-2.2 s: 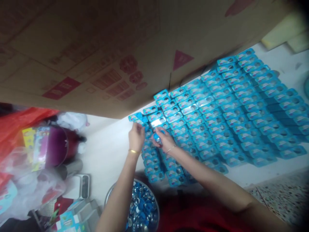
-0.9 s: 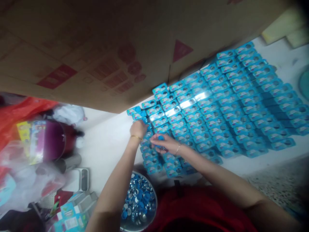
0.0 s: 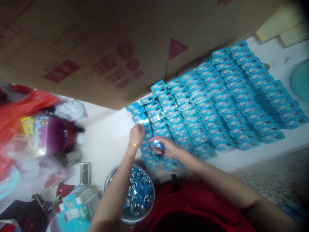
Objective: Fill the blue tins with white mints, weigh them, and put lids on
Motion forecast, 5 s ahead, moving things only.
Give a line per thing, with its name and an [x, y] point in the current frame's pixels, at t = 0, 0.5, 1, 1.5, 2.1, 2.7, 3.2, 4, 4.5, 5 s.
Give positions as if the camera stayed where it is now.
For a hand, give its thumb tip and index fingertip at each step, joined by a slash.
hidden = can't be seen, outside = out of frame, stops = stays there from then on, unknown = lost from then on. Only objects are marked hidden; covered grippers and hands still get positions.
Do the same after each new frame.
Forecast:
handful of blue lids: [158, 146] [162, 142] [158, 147] [165, 149] [164, 157] [163, 155] [167, 161] [171, 171] [167, 166] [159, 163]
round blue lid: hidden hidden [152, 142] [146, 135] hidden hidden hidden hidden hidden hidden
round blue lid: hidden hidden hidden hidden hidden [152, 147] [146, 143] [151, 142] stops
left hand: [145, 129]/[144, 129] [149, 127]/[144, 130] [154, 142]/[156, 143] [148, 134]/[146, 136] [160, 149]/[159, 149] [152, 148]/[153, 147] [150, 140]/[145, 143] [151, 147]/[149, 150] [164, 160]/[163, 160] [154, 162]/[155, 158]
right hand: [154, 139]/[151, 141] [160, 133]/[157, 136] [156, 136]/[155, 139] [162, 140]/[159, 141] [161, 147]/[159, 141] [160, 147]/[156, 148] [164, 150]/[158, 154] [165, 160]/[161, 161] [164, 156]/[162, 148] [162, 165]/[155, 154]

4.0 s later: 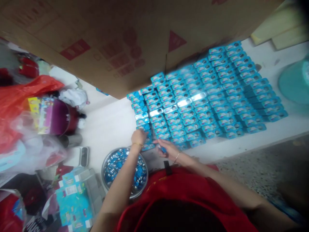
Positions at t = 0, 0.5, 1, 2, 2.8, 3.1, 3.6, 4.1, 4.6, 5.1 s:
handful of blue lids: [163, 150] [160, 147] [153, 146] [157, 152] [158, 150] [159, 149] hidden hidden hidden hidden
left hand: [147, 132]/[144, 135] [157, 142]/[157, 142] [148, 144]/[150, 142] [159, 154]/[159, 151] [151, 143]/[146, 147] [157, 150]/[155, 149] [167, 153]/[167, 151] [169, 148]/[164, 145] [125, 183]/[125, 182] [135, 192]/[135, 191]
right hand: [158, 140]/[154, 142] [158, 137]/[157, 133] [156, 147]/[150, 139] [155, 141]/[153, 139] [157, 154]/[152, 143] [160, 144]/[158, 140] [176, 150]/[171, 145] [173, 156]/[169, 148] [131, 179]/[123, 167] [127, 175]/[126, 173]

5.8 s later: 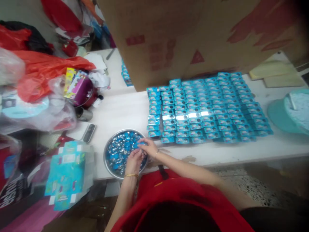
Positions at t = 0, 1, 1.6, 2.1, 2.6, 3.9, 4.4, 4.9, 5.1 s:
handful of blue lids: [142, 146] [186, 134] [184, 131] [188, 129] [182, 130] [183, 123] [185, 122] stops
round blue lid: hidden hidden [178, 128] [172, 127] hidden hidden hidden hidden hidden
right hand: [138, 145]/[139, 143] [184, 137]/[183, 131] [180, 134]/[183, 128] [186, 130]/[188, 128] [178, 136]/[181, 122] [182, 120]/[180, 116] [184, 115]/[182, 119] stops

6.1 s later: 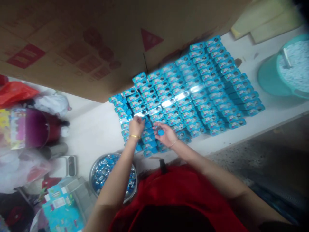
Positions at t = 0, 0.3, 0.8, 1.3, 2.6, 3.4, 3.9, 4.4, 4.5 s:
handful of blue lids: [160, 131] [160, 130] [159, 129] [155, 123] [155, 122] hidden hidden hidden hidden
left hand: [144, 121]/[143, 121] [146, 119]/[140, 120] [159, 131]/[159, 129] [141, 113]/[142, 111] [143, 107]/[137, 108] [139, 102]/[137, 101] unknown
right hand: [159, 124]/[156, 124] [158, 128]/[157, 123] [159, 119]/[157, 121] [154, 119]/[154, 118] [157, 112]/[151, 118] [156, 105]/[148, 110] [145, 116]/[144, 120] [114, 182]/[105, 171] [114, 182]/[105, 172]

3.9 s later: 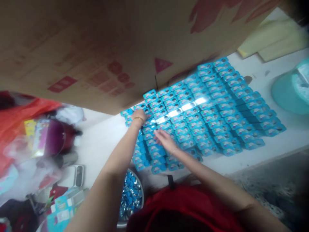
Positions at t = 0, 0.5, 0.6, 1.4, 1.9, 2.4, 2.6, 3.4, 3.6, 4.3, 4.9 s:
handful of blue lids: hidden hidden hidden [120, 197] [124, 198] [129, 192] [130, 188] [167, 130] [167, 127] [165, 120] [166, 119]
right hand: [155, 132]/[154, 136] [120, 197]/[112, 184] [120, 198]/[111, 185] [113, 195]/[115, 192] [118, 195]/[121, 191] [120, 191]/[125, 187] [124, 181]/[128, 180] [164, 122]/[164, 124] [164, 119]/[164, 121] [163, 111]/[161, 115] [162, 112]/[162, 114]

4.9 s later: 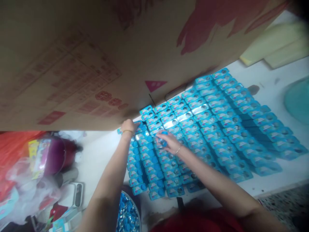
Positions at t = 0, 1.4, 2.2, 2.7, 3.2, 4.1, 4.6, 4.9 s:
handful of blue lids: [162, 142] [173, 136] [174, 132] [172, 133] [172, 136] [178, 132] stops
round blue lid: hidden hidden hidden hidden hidden [169, 132] [156, 126] [157, 124]
left hand: [141, 122]/[135, 125] [150, 108]/[148, 113] [149, 113]/[148, 113] [159, 115]/[156, 117] unknown
right hand: [157, 135]/[158, 136] [170, 125]/[166, 129] [168, 124]/[165, 127] [166, 132]/[165, 132] [167, 129]/[167, 133] [177, 123]/[175, 125] [178, 122]/[177, 124] [179, 122]/[177, 124]

